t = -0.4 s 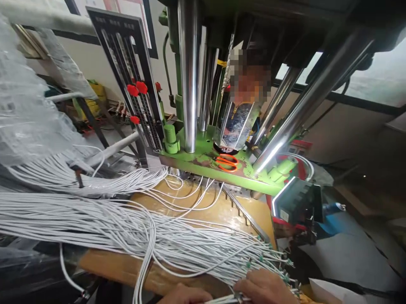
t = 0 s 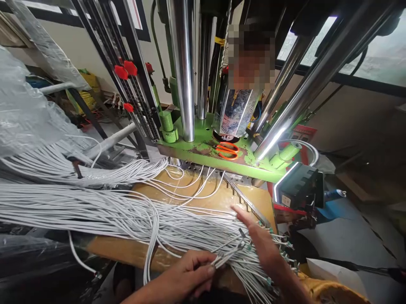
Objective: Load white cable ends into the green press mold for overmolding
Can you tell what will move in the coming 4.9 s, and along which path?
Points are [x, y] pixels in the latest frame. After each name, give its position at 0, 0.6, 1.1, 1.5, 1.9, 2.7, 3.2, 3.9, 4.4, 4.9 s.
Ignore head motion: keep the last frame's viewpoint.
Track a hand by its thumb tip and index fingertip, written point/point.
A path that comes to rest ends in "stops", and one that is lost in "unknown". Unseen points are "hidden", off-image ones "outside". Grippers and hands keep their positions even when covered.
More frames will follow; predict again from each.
metal jig bar with brass pins: [247, 203] [240, 193] [242, 192] [230, 207] [229, 207] [229, 209] stops
bunch of white cables with green connectors: [221, 257] [197, 237] [202, 229] [211, 238] [211, 236] [200, 221] [213, 223] [214, 225] [203, 209] [210, 214]
left hand: [219, 267]/[221, 281] [213, 234]/[209, 235] [217, 231]/[212, 234] [217, 237]/[224, 244] [220, 234]/[224, 241] [216, 214]/[210, 215] [219, 216]/[228, 219] [220, 217]/[227, 218] [214, 199]/[210, 195] [218, 205]/[226, 207]
right hand: [241, 233]/[228, 213] [258, 206]/[254, 200] [263, 212]/[255, 210] [233, 227]/[232, 211] [232, 227]/[231, 209] [227, 226]/[231, 212] [226, 228]/[230, 213] [227, 228]/[231, 212] [225, 225]/[230, 212] [228, 225]/[229, 213]

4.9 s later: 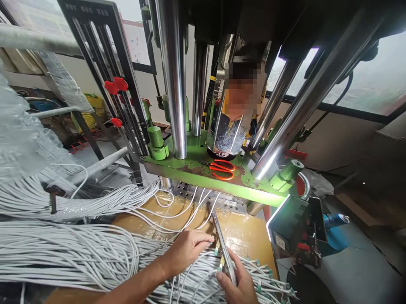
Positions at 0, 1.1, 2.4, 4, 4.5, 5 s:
metal jig bar with brass pins: [223, 247] [222, 246] hidden [222, 236] stops
bunch of white cables with green connectors: [200, 253] [195, 249] [202, 256] [204, 242] stops
bunch of white cables with molded ends: [199, 203] [199, 203] [199, 203] [197, 191] [197, 187] [176, 203]
left hand: [209, 242]/[217, 244] [194, 229]/[196, 226] [214, 234]/[218, 238] [204, 197]/[206, 194] [204, 194]/[204, 196] [189, 205]/[194, 214]

